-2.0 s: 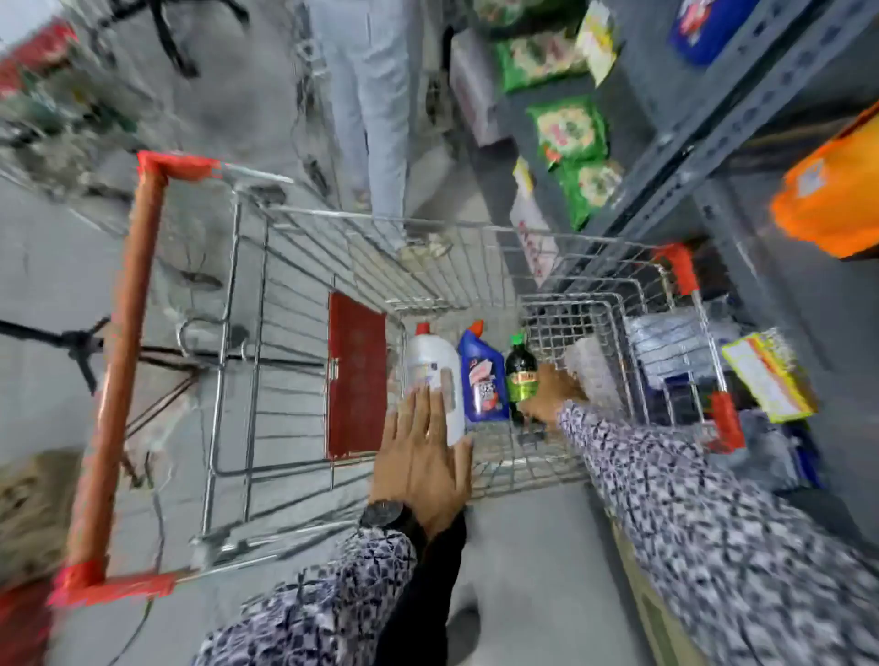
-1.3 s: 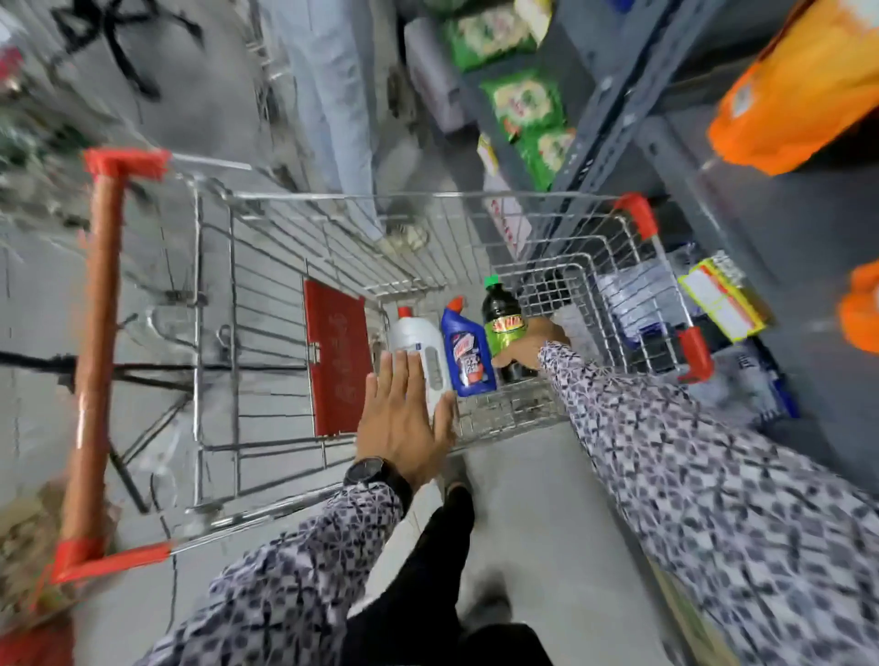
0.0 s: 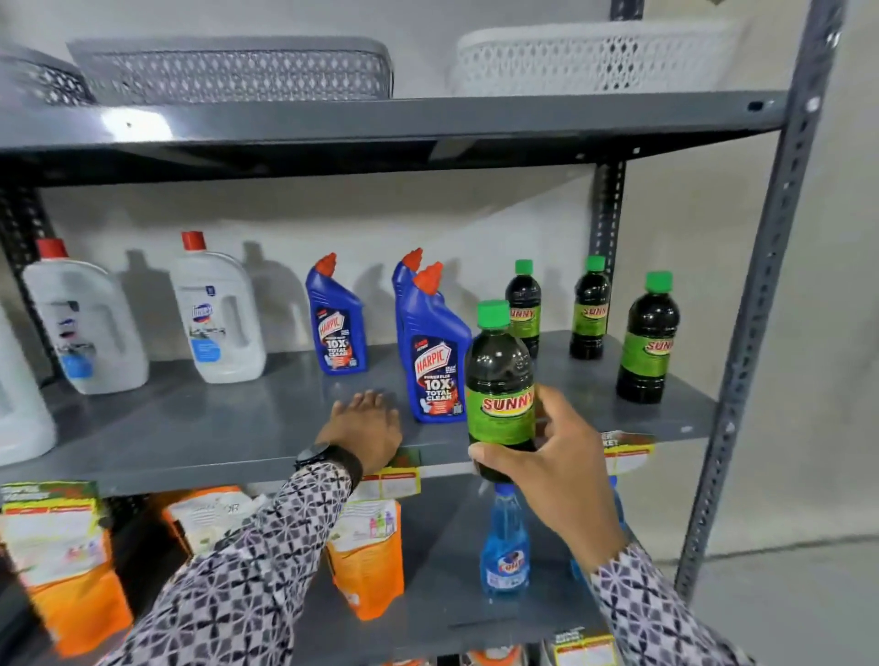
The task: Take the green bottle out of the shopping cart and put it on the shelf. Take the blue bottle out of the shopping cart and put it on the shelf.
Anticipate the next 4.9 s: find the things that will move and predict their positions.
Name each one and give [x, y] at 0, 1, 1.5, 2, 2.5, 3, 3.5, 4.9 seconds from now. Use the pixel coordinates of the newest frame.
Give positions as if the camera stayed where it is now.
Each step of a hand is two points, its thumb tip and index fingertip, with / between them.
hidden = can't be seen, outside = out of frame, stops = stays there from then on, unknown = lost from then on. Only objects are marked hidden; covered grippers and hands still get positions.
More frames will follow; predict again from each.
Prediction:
dark Sunny bottle with green cap and label: [500, 393] [526, 341] stops
blue Harpic bottle: outside outside outside outside outside outside [321, 613] [300, 346]
left hand: [392, 413]/[380, 395] [316, 467]/[300, 428] outside outside outside outside outside/[289, 610] outside
right hand: [473, 451]/[504, 402] [427, 453]/[438, 381] outside outside outside outside outside/[349, 634] outside

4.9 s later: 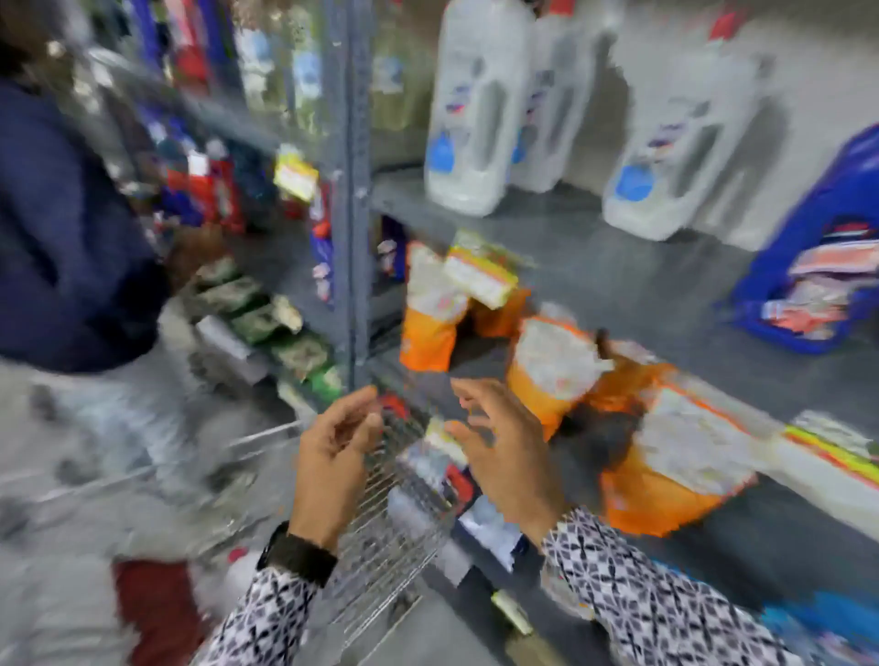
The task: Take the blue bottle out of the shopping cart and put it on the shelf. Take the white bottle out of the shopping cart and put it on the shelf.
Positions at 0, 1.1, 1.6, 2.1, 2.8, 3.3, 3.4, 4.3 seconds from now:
white Domex bottle: [243, 577] [250, 598] [281, 502] [625, 397] [793, 430] [665, 177] [667, 176] [644, 163]
left hand: [380, 423]/[381, 399] [242, 622]/[246, 616] [273, 511]/[271, 513] [569, 389]/[579, 355] [723, 403]/[733, 360] [618, 177]/[630, 150] [613, 192]/[625, 156] [557, 230]/[575, 194]
right hand: [448, 420]/[448, 380] [273, 621]/[284, 605] [304, 517]/[318, 522] [665, 453]/[665, 420] [853, 493]/outside [681, 221]/[696, 195] [668, 235]/[699, 200] [603, 266]/[640, 221]

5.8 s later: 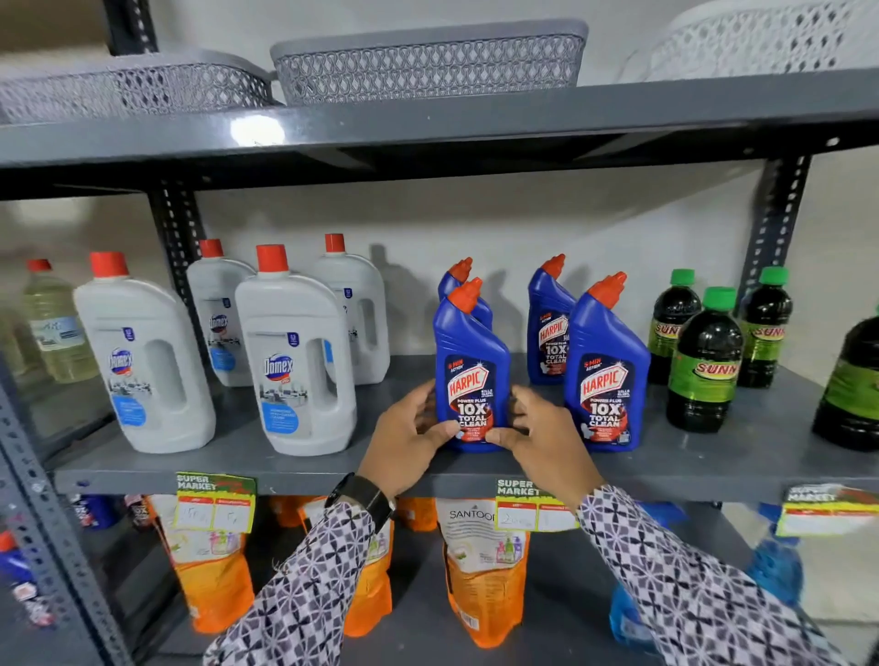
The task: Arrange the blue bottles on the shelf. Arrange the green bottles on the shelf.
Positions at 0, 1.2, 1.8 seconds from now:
dark Sunny bottle with green cap and label: [706, 363] [706, 363] [761, 379]
left hand: [458, 425]/[445, 379] [725, 408]/[665, 366] [754, 418]/[735, 379]
right hand: [487, 431]/[498, 387] [753, 435]/[769, 379] [783, 433]/[786, 390]

